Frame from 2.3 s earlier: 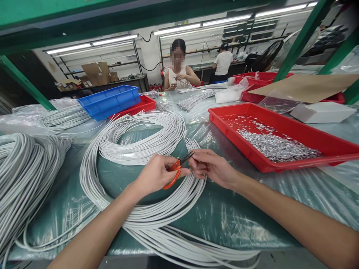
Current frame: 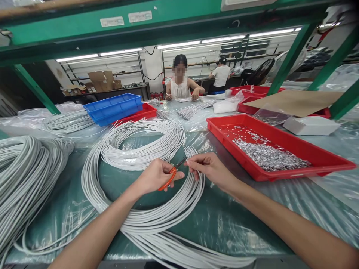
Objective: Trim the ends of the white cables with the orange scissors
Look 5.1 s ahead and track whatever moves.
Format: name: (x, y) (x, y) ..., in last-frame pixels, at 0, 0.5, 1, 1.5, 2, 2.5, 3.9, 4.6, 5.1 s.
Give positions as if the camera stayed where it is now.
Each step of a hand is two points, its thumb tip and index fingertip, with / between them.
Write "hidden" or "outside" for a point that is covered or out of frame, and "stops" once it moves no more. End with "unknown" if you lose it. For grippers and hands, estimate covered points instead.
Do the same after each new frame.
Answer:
orange-handled scissors: (172, 173) (172, 174) (169, 165) (171, 165) (170, 164) stops
white cable: (192, 166) (193, 163) (190, 165) (187, 171) stops
left hand: (186, 176)/(173, 184) (188, 176)/(177, 186) (185, 167)/(180, 170) (187, 169)/(183, 168) (184, 167)/(182, 170) (180, 168)/(177, 171) (185, 170)/(177, 170) (183, 170)/(177, 172) (182, 170)/(178, 171)
right hand: (185, 162)/(187, 168) (191, 160)/(186, 162) (186, 160)/(188, 168) (185, 168)/(188, 176) (188, 167)/(187, 172) (186, 166)/(186, 170) (185, 167)/(184, 173) stops

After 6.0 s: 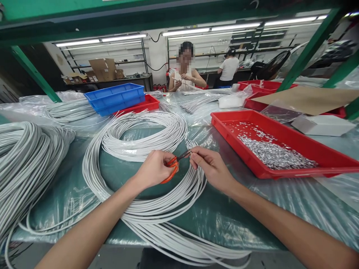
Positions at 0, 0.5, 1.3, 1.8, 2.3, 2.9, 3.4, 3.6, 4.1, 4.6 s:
orange-handled scissors: (174, 164) (175, 165) (176, 166) (176, 167) (178, 170) (173, 167) (173, 157) stops
white cable: (195, 158) (194, 159) (194, 159) (195, 160) (196, 160) (196, 154) (189, 162) stops
left hand: (174, 168)/(170, 171) (174, 169)/(171, 174) (176, 170)/(174, 177) (181, 174)/(178, 178) (185, 175)/(177, 182) (185, 167)/(177, 174) (189, 157)/(181, 161) stops
right hand: (192, 153)/(193, 164) (190, 156)/(196, 168) (188, 156)/(191, 167) (190, 157)/(192, 164) (194, 157)/(195, 164) (193, 149)/(192, 156) (187, 158)/(186, 164) (186, 159)/(184, 165) (184, 158)/(184, 168) (183, 159)/(183, 170)

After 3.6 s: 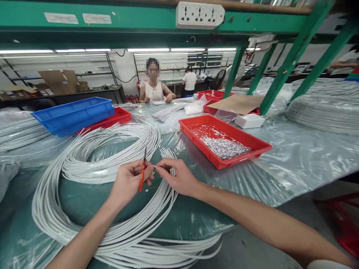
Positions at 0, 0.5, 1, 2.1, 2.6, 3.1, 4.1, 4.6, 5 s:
left hand: (158, 168)/(153, 171) (156, 165)/(152, 169) (157, 166)/(152, 171) (158, 167)/(156, 169) (158, 169)/(156, 169) (151, 175)/(150, 176) (154, 172)/(150, 174) (154, 173)/(151, 173) (157, 171)/(154, 171)

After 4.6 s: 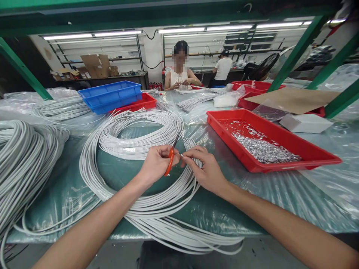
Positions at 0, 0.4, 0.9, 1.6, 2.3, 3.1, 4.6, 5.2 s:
orange-handled scissors: (171, 156) (172, 156) (169, 153) (167, 152) (167, 152) (164, 146) (169, 157) (171, 158)
white cable: (186, 158) (187, 157) (188, 157) (190, 155) (243, 189) (248, 254) hidden hidden
left hand: (181, 160)/(179, 159) (185, 158)/(181, 158) (179, 155)/(176, 156) (172, 152)/(170, 155) (175, 152)/(167, 157) (173, 151)/(170, 151) (179, 155)/(166, 159) (183, 160)/(170, 165)
right hand: (184, 156)/(183, 165) (185, 156)/(182, 166) (185, 151)/(183, 161) (187, 147)/(186, 152) (251, 168)/(250, 175) (254, 241)/(256, 262) (187, 141)/(185, 147) (185, 145)/(182, 151)

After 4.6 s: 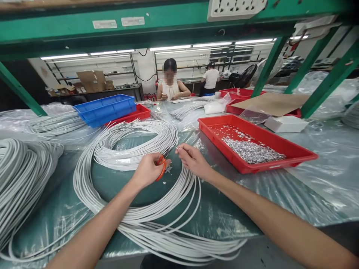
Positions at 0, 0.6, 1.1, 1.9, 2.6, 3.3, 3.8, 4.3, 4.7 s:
orange-handled scissors: (163, 164) (165, 166) (166, 167) (166, 166) (167, 167) (166, 168) (161, 159) (162, 159) (160, 157)
white cable: (182, 154) (181, 156) (181, 156) (181, 157) (181, 156) (181, 157) (177, 159) stops
left hand: (172, 162)/(161, 167) (176, 166)/(165, 173) (178, 166)/(168, 175) (177, 166)/(167, 174) (181, 166)/(170, 178) (179, 167)/(169, 179) (175, 159)/(171, 160) (176, 160)/(172, 159) (173, 157)/(168, 165)
right hand: (178, 149)/(177, 154) (176, 152)/(175, 158) (177, 153)/(174, 159) (176, 152)/(175, 161) (178, 154)/(176, 157) (178, 153)/(178, 157) (175, 153)/(175, 161) (174, 158)/(173, 164) (175, 155)/(174, 160)

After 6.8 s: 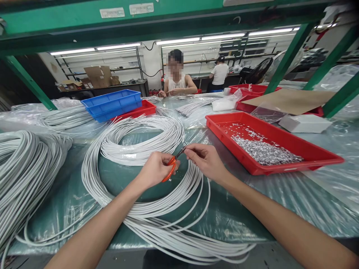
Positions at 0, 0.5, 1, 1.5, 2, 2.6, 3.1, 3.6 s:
orange-handled scissors: (173, 164) (174, 166) (168, 156) (169, 157) (170, 159) (169, 160) (167, 159) (170, 162)
white cable: (189, 154) (190, 156) (184, 157) (184, 159) (184, 162) (184, 162) (184, 164) (183, 168)
left hand: (181, 165)/(174, 172) (185, 167)/(175, 177) (182, 157)/(179, 156) (184, 160)/(181, 158) (185, 164)/(180, 161) (182, 162)/(179, 163) (180, 164)/(180, 165) (178, 167)/(179, 167)
right hand: (185, 150)/(184, 155) (188, 152)/(189, 157) (184, 153)/(181, 162) (181, 154)/(181, 167) (180, 157)/(180, 169) (181, 158)/(181, 168) (181, 159)/(184, 171) (178, 163)/(184, 175)

